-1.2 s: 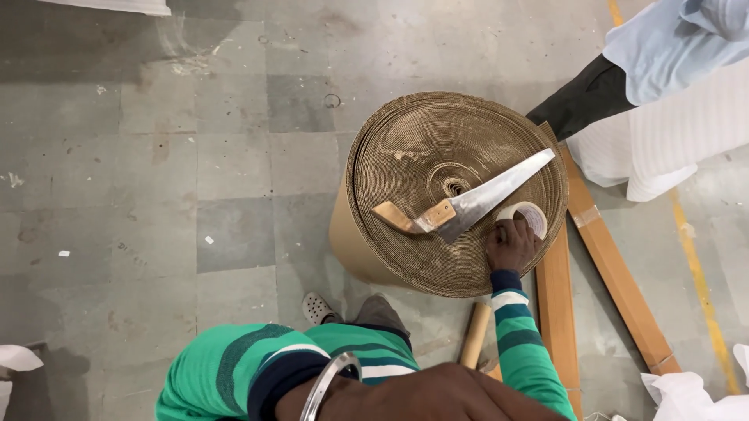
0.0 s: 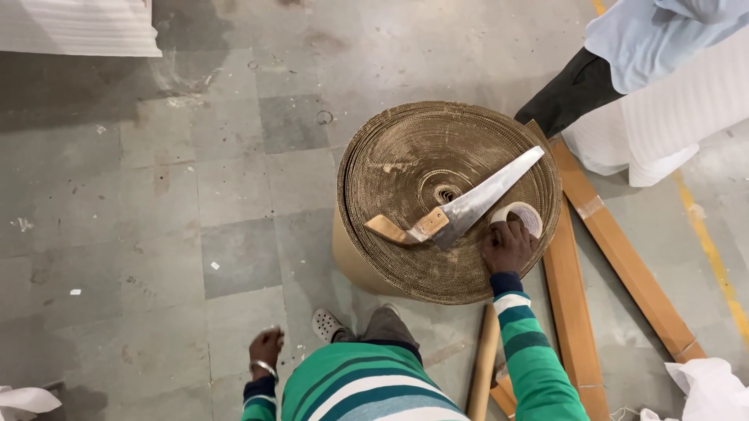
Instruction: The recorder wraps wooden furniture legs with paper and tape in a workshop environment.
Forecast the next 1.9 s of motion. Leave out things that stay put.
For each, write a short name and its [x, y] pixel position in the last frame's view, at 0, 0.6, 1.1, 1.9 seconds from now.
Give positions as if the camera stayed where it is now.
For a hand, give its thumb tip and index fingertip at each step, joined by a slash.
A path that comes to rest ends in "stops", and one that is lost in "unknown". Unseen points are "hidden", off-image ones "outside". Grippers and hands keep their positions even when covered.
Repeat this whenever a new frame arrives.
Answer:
left hand: [279, 323]/[281, 325] [284, 326]/[291, 334] [289, 333]/[296, 342] [298, 333]/[302, 340]

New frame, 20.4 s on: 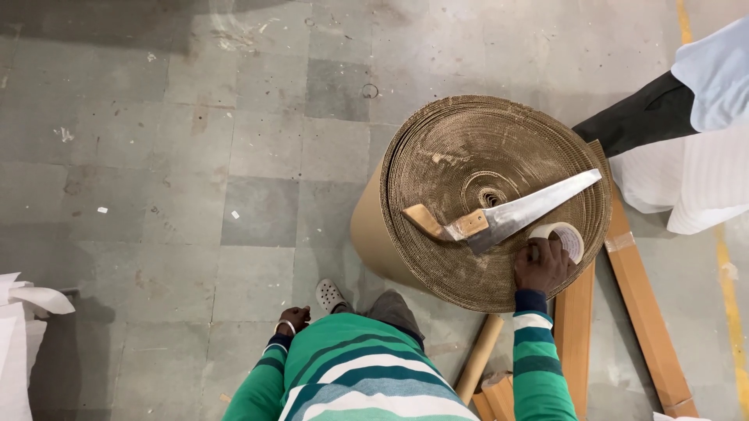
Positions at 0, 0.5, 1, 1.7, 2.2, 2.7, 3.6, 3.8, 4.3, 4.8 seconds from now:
left hand: [311, 302]/[312, 311] [312, 301]/[312, 309] [312, 303]/[312, 310] [312, 303]/[312, 310] [312, 303]/[312, 313] [311, 304]/[313, 314] [325, 315]/[328, 323] [332, 328]/[333, 334] [332, 352]/[335, 360] [334, 367]/[338, 374]

